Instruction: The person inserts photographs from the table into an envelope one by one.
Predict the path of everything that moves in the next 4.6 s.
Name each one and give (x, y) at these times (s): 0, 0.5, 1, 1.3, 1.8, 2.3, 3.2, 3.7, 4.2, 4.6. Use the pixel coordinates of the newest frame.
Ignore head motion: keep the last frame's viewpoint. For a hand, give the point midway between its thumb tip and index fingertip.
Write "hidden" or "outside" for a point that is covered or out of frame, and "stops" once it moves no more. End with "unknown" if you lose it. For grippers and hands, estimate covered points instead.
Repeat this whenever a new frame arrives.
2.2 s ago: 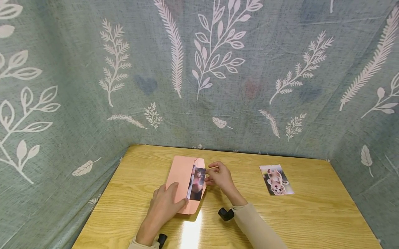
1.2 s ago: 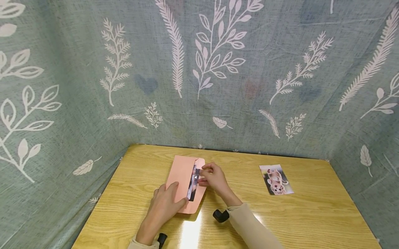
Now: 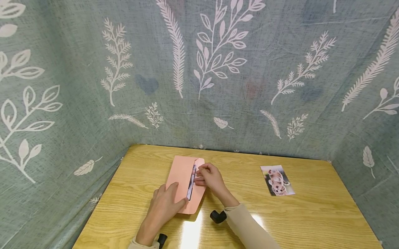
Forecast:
right hand: (194, 169) (204, 168) (222, 168) (239, 167) (263, 166) (273, 167) (274, 169) (276, 169) (279, 169) (275, 167)

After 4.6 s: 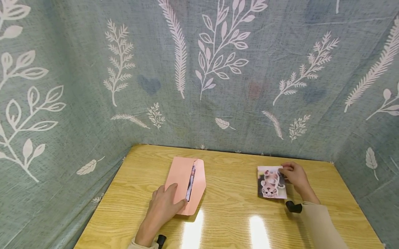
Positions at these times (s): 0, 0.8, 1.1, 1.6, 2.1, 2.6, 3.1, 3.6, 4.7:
tiger cub photograph: (272, 182) (261, 179) (253, 177) (237, 178) (221, 177) (211, 178) (208, 180) (210, 177) (202, 183)
right hand: (276, 168) (267, 163) (260, 162) (244, 162) (229, 161) (220, 163) (216, 165) (219, 164) (207, 167)

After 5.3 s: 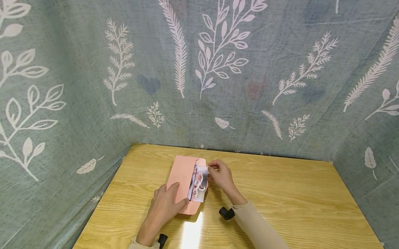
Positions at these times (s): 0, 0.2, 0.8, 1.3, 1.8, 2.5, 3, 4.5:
right hand: (204, 167) (205, 168) (207, 174) (205, 173) (202, 173) (197, 173) (194, 173) (209, 178)

